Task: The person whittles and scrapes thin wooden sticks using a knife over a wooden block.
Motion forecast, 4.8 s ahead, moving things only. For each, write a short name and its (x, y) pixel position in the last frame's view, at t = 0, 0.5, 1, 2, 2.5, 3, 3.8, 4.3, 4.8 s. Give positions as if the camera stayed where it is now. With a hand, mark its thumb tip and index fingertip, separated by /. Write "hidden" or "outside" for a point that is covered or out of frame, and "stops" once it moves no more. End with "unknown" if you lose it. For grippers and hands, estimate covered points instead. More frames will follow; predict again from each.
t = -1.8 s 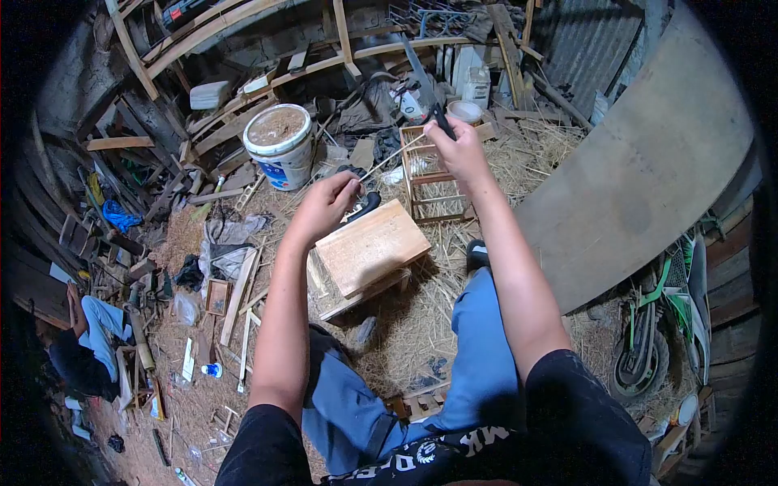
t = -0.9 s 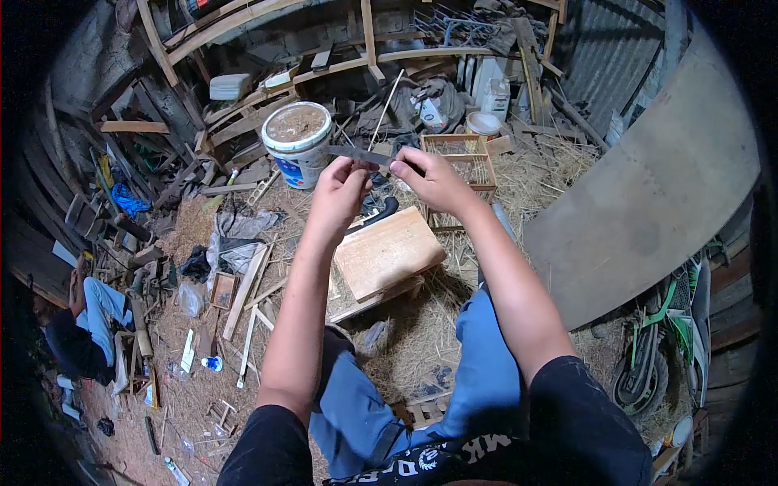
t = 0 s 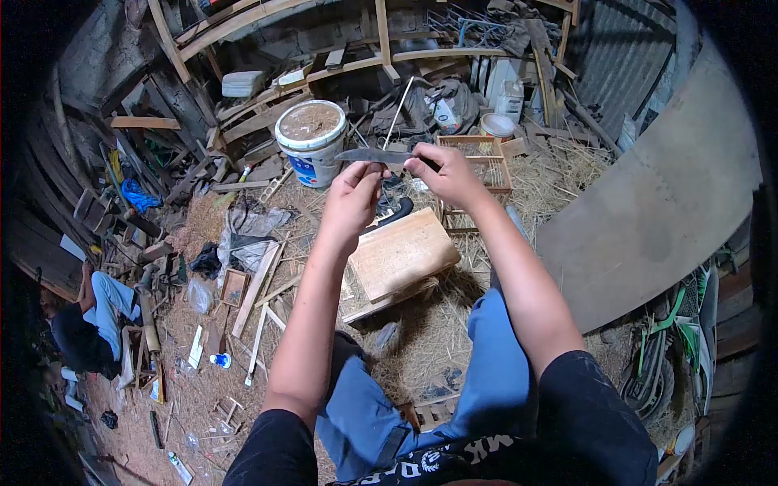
black-handled knife: (383, 157) (402, 141) (375, 181) (503, 114) (493, 97) (467, 111) (426, 201) (436, 163) (407, 176)
thin wooden stick: (391, 129) (383, 142) (383, 151) (413, 180) (436, 194) (434, 187) (436, 193) (418, 193) (402, 196)
left hand: (379, 172)/(389, 175) (370, 175)/(381, 186) (375, 191)/(383, 200) (402, 210)/(409, 227) (424, 214)/(428, 230) (426, 192)/(434, 209) (429, 214)/(435, 222) (415, 196)/(422, 214) (403, 204)/(411, 213)
right hand: (406, 162)/(416, 163) (418, 148)/(426, 153) (397, 187)/(417, 184) (503, 124)/(495, 148) (471, 136)/(462, 141) (461, 146)/(454, 157) (450, 213)/(468, 212) (452, 179)/(471, 187) (426, 187)/(449, 196)

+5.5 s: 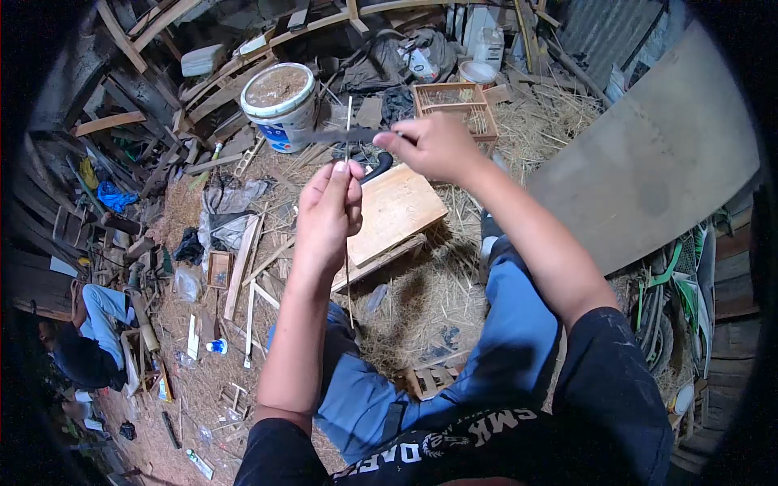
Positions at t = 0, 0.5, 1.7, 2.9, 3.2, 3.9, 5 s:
black-handled knife: (353, 135) (374, 101) (352, 156) (389, 96) (386, 105) (360, 136) (362, 147)
thin wooden stick: (346, 158) (342, 159) (356, 164) (364, 160) (371, 161) (344, 152) (367, 162)
left hand: (343, 164)/(359, 174) (342, 166)/(356, 176) (355, 166)/(371, 176) (362, 166)/(374, 181) (373, 169)/(388, 179) (344, 155)/(358, 164) (366, 169)/(378, 177)
right hand: (375, 144)/(402, 148) (388, 113)/(410, 120) (378, 164)/(409, 162) (411, 108)/(438, 123) (417, 119)/(440, 139) (387, 148)/(425, 147) (389, 161)/(419, 157)

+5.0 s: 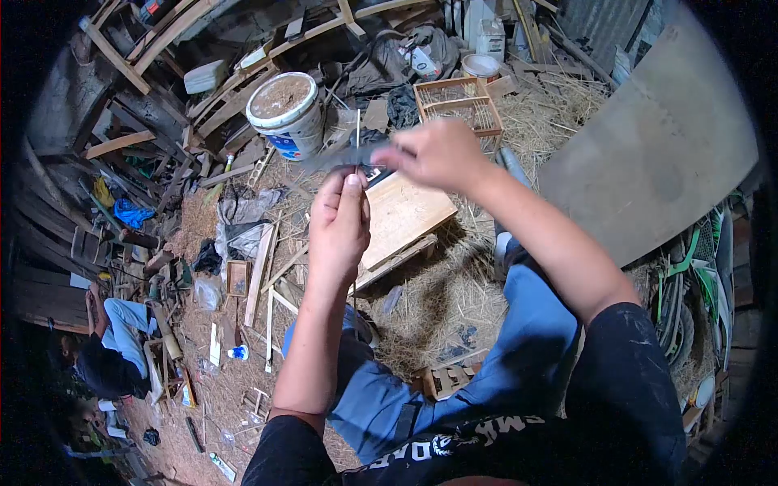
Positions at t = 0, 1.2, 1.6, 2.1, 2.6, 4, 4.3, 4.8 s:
black-handled knife: (353, 156) (387, 116) (350, 177) (418, 111) (396, 145) (394, 148) (375, 175) (381, 157)
thin wooden stick: (356, 170) (369, 171) (367, 159) (372, 179) (396, 179) (385, 173) (390, 182) (382, 175)
left hand: (356, 178)/(369, 185) (368, 177)/(384, 187) (365, 186)/(379, 188) (370, 188)/(386, 196) (395, 198)/(406, 203) (383, 180)/(398, 190) (387, 191)/(398, 197) (380, 183)/(395, 197)
right hand: (379, 167)/(413, 160) (406, 129)/(435, 147) (383, 183)/(412, 168) (441, 112)/(451, 129) (419, 146)/(458, 155) (420, 150)/(442, 156) (401, 183)/(439, 172) (406, 159)/(438, 165)

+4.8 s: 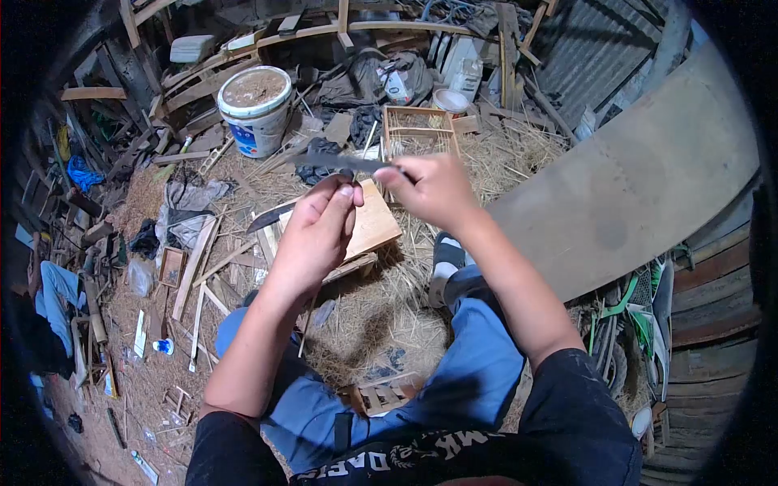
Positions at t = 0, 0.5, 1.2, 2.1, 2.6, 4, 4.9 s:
black-handled knife: (353, 164) (432, 115) (402, 121) (401, 114) (337, 169) (420, 102) (363, 170)
thin wooden stick: (354, 180) (351, 188) (346, 186) (347, 189) (347, 187) (284, 154) (239, 168)
left hand: (350, 187)/(362, 203) (350, 191)/(359, 206) (345, 191)/(354, 201) (350, 197)/(354, 207) (352, 196)/(354, 201) (322, 182)/(322, 178) (263, 177)/(261, 150)
right hand: (378, 170)/(403, 182) (419, 130)/(424, 146) (409, 130)/(419, 150) (408, 124)/(426, 154) (364, 175)/(391, 194) (394, 125)/(395, 134) (345, 186)/(348, 194)

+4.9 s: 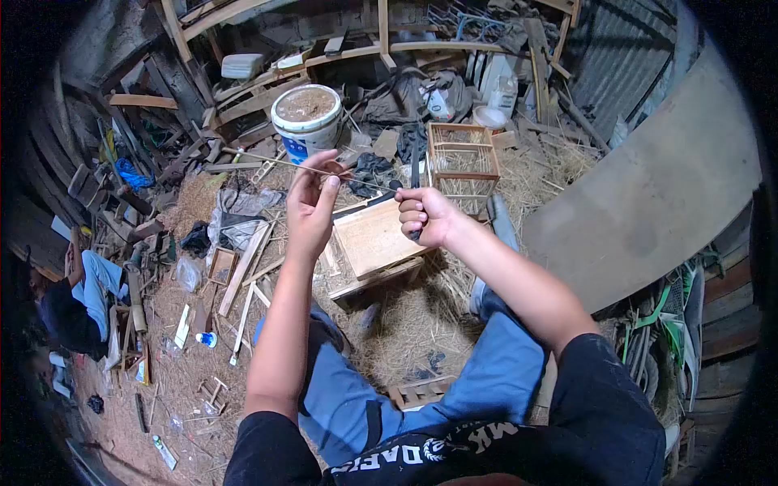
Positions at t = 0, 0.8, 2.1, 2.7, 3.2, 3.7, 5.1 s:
black-handled knife: (415, 176) (406, 224) (384, 235) (393, 243) stops
thin wooden stick: (310, 169) (373, 217) (361, 217) (364, 228) (357, 229) stops
left hand: (335, 175)/(333, 153) (374, 215)/(375, 213) (372, 229)/(374, 226) (369, 233)/(372, 232) (371, 234)/(372, 235) (371, 242)/(373, 239) (368, 235)/(370, 233)
right hand: (399, 190)/(401, 197) (415, 241)/(420, 249) (394, 247)/(398, 253) (399, 255)/(404, 258) (404, 258)/(407, 261) (401, 256)/(404, 259) (397, 255)/(394, 274)

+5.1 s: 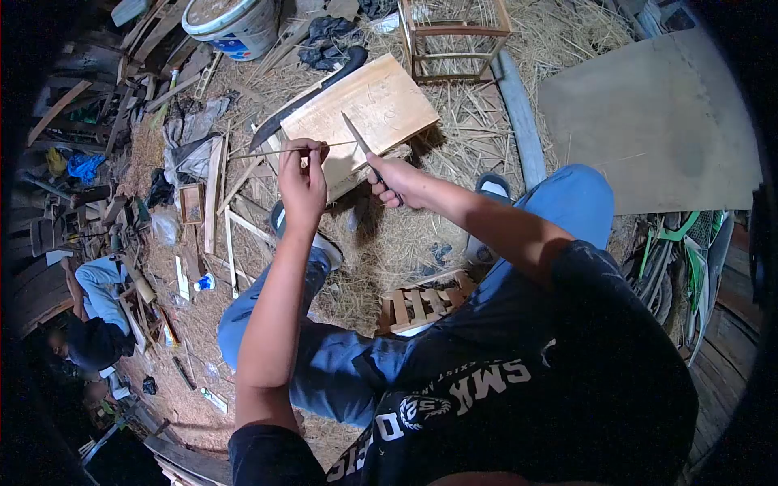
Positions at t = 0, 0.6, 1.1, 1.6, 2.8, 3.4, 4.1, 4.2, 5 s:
black-handled knife: (361, 143) (345, 136) (334, 145) (342, 142) (358, 137) (368, 142) stops
thin wooden stick: (294, 149) (292, 136) (295, 151) (303, 149) (301, 140) (305, 125) (314, 124) stops
left hand: (315, 148)/(317, 145) (318, 142)/(316, 140) (313, 152)/(313, 151) (317, 153)/(318, 147) (312, 142)/(311, 141) (331, 138)/(323, 130) (333, 137)/(327, 127) (332, 136)/(327, 127) (337, 140)/(334, 127)
right hand: (369, 154)/(368, 182) (362, 151)/(367, 174) (355, 153)/(370, 175) (358, 155)/(366, 171) (377, 147)/(391, 156) (379, 157)/(386, 156) (377, 160)/(384, 159) (377, 161)/(385, 161) (379, 167)/(386, 163)

